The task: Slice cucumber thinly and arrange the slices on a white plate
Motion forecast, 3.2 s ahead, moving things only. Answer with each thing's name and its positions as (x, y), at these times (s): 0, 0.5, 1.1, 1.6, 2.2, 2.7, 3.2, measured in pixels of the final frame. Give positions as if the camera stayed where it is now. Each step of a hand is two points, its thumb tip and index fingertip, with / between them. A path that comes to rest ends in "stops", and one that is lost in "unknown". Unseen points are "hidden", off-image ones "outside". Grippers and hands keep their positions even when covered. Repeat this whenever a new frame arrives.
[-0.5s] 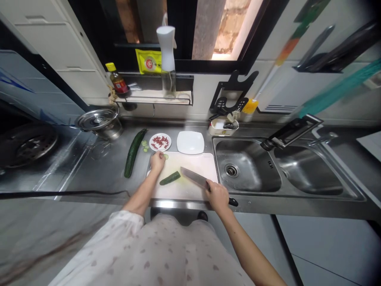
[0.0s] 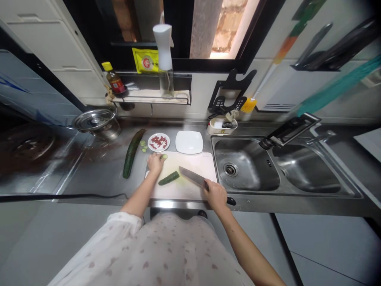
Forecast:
kitchen knife with black handle: (197, 179) (197, 179) (196, 176) (196, 172) (187, 172) (182, 175) (181, 175)
left hand: (165, 157)/(163, 155) (164, 158)/(163, 156) (161, 157)/(160, 155) (164, 161)/(162, 159) (172, 174)/(173, 173) (175, 176)/(177, 173) (175, 176)/(177, 174)
right hand: (206, 188)/(205, 181) (206, 188)/(205, 182) (202, 182)/(202, 180) (199, 180)/(198, 182) (191, 179)/(190, 183) (188, 182)/(187, 183) (188, 184)/(187, 184)

